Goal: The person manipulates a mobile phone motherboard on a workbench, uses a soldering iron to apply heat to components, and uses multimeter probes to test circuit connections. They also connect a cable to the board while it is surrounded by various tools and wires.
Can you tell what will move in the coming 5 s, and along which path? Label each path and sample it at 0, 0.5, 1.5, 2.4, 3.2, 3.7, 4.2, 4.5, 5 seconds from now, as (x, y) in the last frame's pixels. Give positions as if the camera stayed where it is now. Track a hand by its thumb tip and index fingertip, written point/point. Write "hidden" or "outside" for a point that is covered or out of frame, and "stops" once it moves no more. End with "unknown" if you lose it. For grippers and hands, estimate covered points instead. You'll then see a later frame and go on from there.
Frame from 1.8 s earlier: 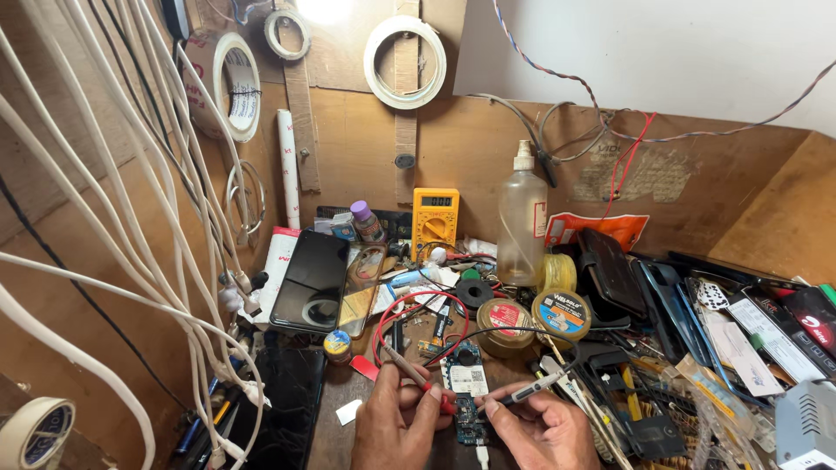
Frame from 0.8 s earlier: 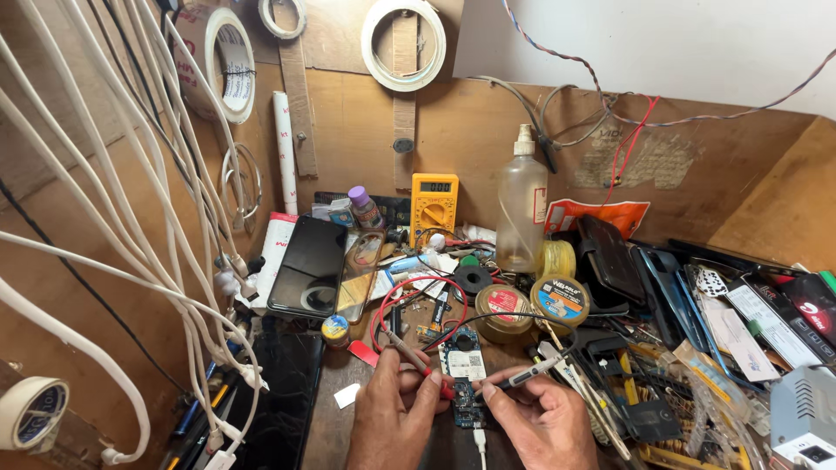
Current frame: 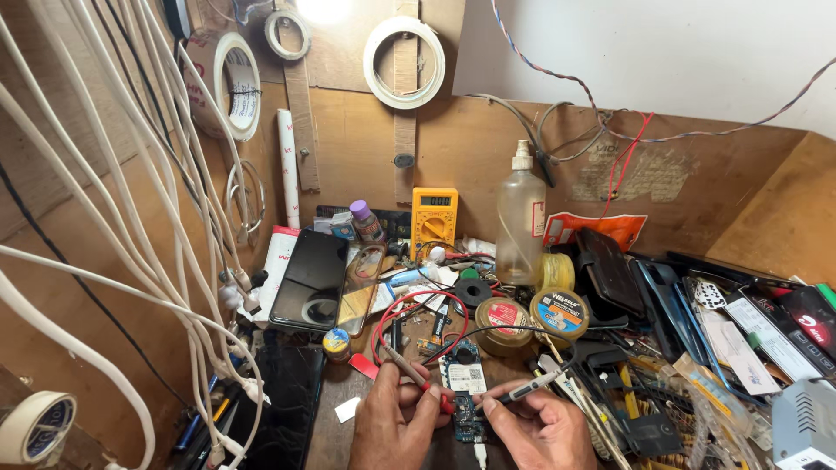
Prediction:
blue phone motherboard: (465, 390) (465, 390) (465, 390) (472, 379) (470, 367) (469, 361) (449, 345) (468, 373) (474, 420)
red multimeter probe: (418, 377) (417, 378) (360, 312) (373, 334) stops
black multimeter probe: (526, 388) (527, 387) (390, 320) (400, 321) stops
white charging cable: (481, 458) (481, 458) outside outside outside outside outside outside outside
left hand: (432, 387)/(424, 368) (432, 385)/(423, 365) (402, 344)/(368, 337) (485, 411)/(474, 419) (481, 410)/(475, 425) (486, 417)/(478, 411) (475, 392)/(466, 391) (475, 416)/(463, 418) (466, 411)/(439, 448)
right hand: (494, 407)/(486, 398) (495, 404)/(489, 392) outside (484, 451)/(502, 469) (479, 440)/(482, 459) (481, 442)/outside (481, 440)/(484, 464) (524, 438)/(515, 458) (526, 435)/(518, 458)

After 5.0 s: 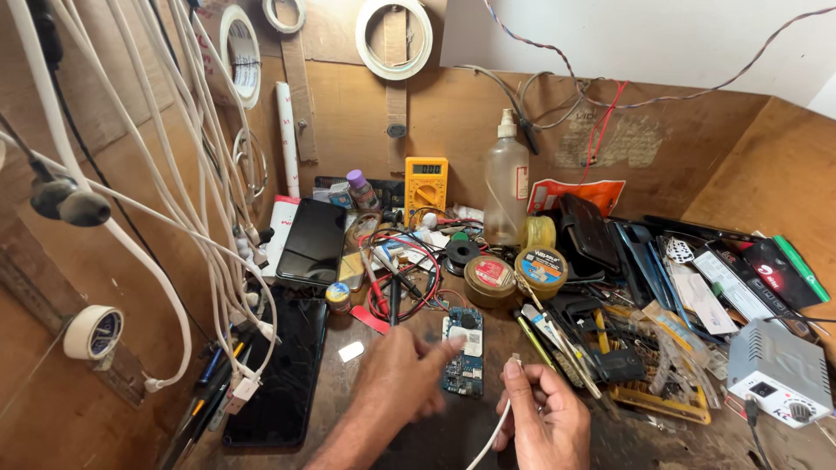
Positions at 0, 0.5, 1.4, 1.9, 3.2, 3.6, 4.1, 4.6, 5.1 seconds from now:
red multimeter probe: (375, 283) (375, 283) (375, 283) (375, 283) (375, 283) (375, 283) (378, 270) (381, 258) (384, 247)
black multimeter probe: (398, 273) (398, 273) (398, 273) (398, 273) (398, 273) (398, 273) (398, 273) (407, 268) (416, 262)
white charging cable: (500, 420) (479, 429) (392, 442) (373, 445) (278, 394) (340, 387) (368, 418) stops
left hand: (457, 343)/(433, 377) (377, 335)/(381, 309) (364, 312)/(369, 301) (339, 301)/(347, 288) (336, 257)/(336, 253) (356, 293)/(352, 282) (396, 258)/(362, 264) (408, 275)/(372, 240) (383, 229)/(375, 229)
right hand: (509, 363)/(503, 385) (487, 369)/(480, 386) (401, 385)/(403, 392) (387, 385)/(388, 385) (384, 356)/(381, 357) stops

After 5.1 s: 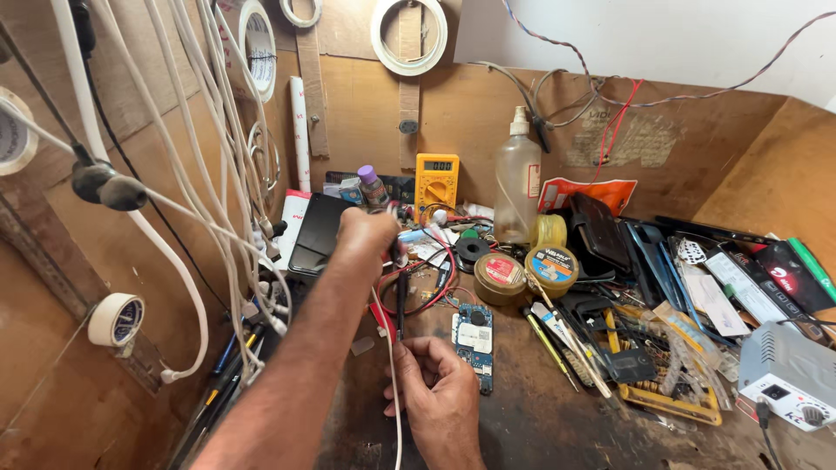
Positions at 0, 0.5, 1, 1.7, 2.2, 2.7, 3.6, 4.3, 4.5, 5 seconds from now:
red multimeter probe: (395, 242) (425, 256) (447, 259) (506, 244) (509, 238) (516, 232) (514, 236) stops
black multimeter probe: (422, 259) (433, 252) (456, 257) (525, 244) (531, 229) (535, 223) (533, 230) stops
left hand: (395, 223)/(386, 224) (436, 229)/(448, 229) (459, 249)/(468, 245) (436, 193)/(435, 195) (438, 196)/(440, 195) (443, 188)/(434, 192) (440, 189)/(433, 191) stops
right hand: (399, 349)/(394, 354) (473, 285)/(471, 280) (461, 289)/(459, 302) (498, 287)/(497, 294) (501, 278)/(502, 281) stops

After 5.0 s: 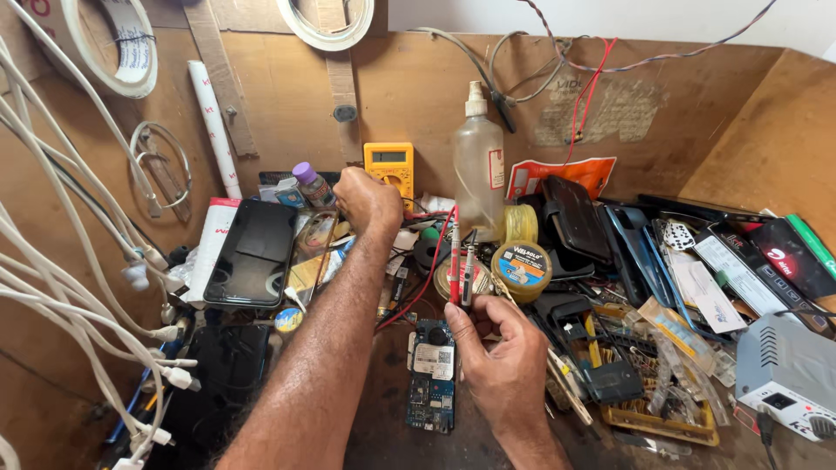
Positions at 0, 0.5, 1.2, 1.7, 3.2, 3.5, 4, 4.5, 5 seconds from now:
red multimeter probe: (455, 265) (454, 276) (358, 319) (353, 365) (364, 363) (364, 371) stops
black multimeter probe: (468, 275) (467, 288) (485, 317) (499, 368) (496, 376) (499, 384) stops
left hand: (383, 186)/(378, 186) (388, 180)/(373, 186) (368, 309)/(377, 306) (375, 375)/(375, 363) (384, 376)/(380, 363) (387, 380)/(381, 362) stops
right hand: (450, 309)/(457, 313) (448, 319)/(455, 320) (457, 343)/(452, 342) (467, 389)/(467, 373) (456, 397)/(453, 390) stops

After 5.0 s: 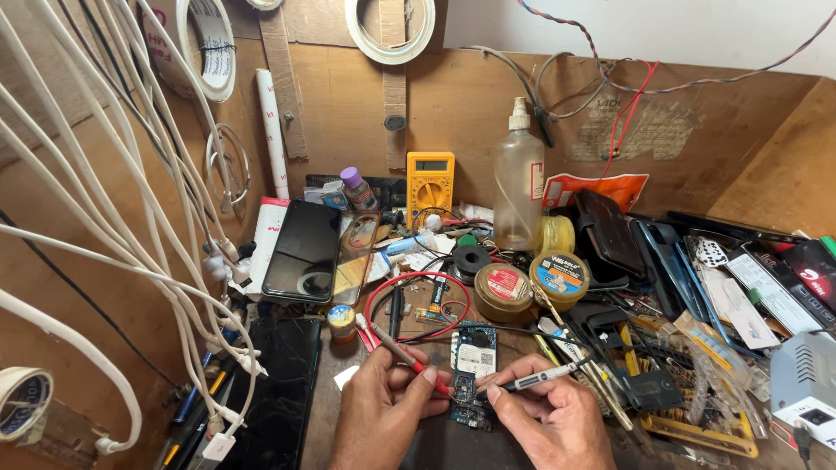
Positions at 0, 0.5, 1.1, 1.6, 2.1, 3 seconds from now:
red multimeter probe: (411, 362) (411, 360) (409, 360) (408, 361) (407, 363) (401, 347)
right hand: (497, 393)/(494, 386) (498, 391)/(493, 387) (497, 395)/(491, 389) (497, 398)/(491, 393) (495, 397)/(490, 391) (508, 379)/(502, 365)

